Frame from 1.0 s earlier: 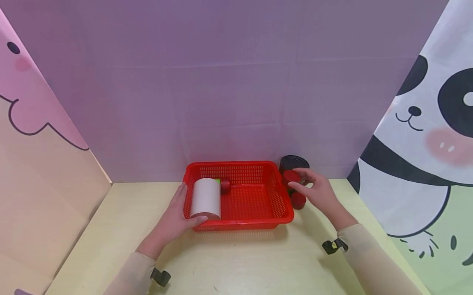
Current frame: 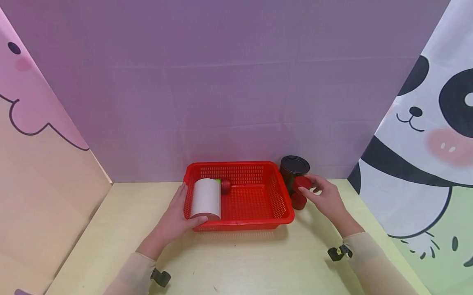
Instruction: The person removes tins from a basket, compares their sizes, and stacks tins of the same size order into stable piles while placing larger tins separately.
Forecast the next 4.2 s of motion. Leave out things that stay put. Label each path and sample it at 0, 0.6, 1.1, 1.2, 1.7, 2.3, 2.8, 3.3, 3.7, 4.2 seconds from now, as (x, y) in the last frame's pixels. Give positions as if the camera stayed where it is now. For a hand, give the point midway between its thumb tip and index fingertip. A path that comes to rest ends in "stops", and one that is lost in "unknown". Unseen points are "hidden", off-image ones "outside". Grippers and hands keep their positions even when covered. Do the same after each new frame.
small red tin: (302, 184) (304, 188) (303, 191) (302, 192) (301, 194) stops
right hand: (307, 181) (309, 185) (309, 188) (308, 188) (307, 190) (306, 191) (306, 191) (306, 191) (308, 187) (301, 181)

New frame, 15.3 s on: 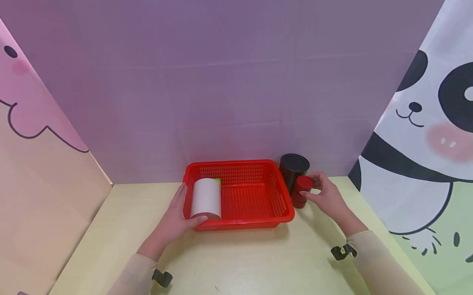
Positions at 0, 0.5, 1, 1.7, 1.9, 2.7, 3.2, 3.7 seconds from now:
right hand: (311, 183) (310, 184) (311, 184) (310, 184) (310, 182) (307, 175) (286, 175) (257, 179)

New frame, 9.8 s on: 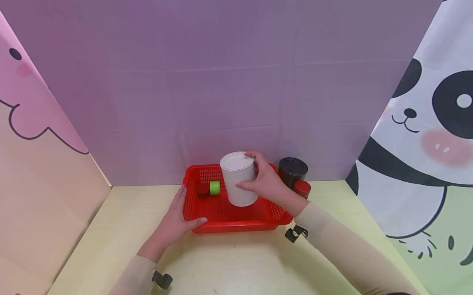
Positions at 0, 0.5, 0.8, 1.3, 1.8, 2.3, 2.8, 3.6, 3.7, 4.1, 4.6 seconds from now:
large white tin: (239, 179) (266, 170) (276, 165) (303, 154) (323, 150) (330, 152) (330, 158) (325, 169) (324, 171) (322, 175) (320, 179)
right hand: (250, 169) (277, 161) (287, 156) (316, 146) (334, 143) (341, 145) (342, 153) (336, 164) (335, 165) (333, 170) (330, 174)

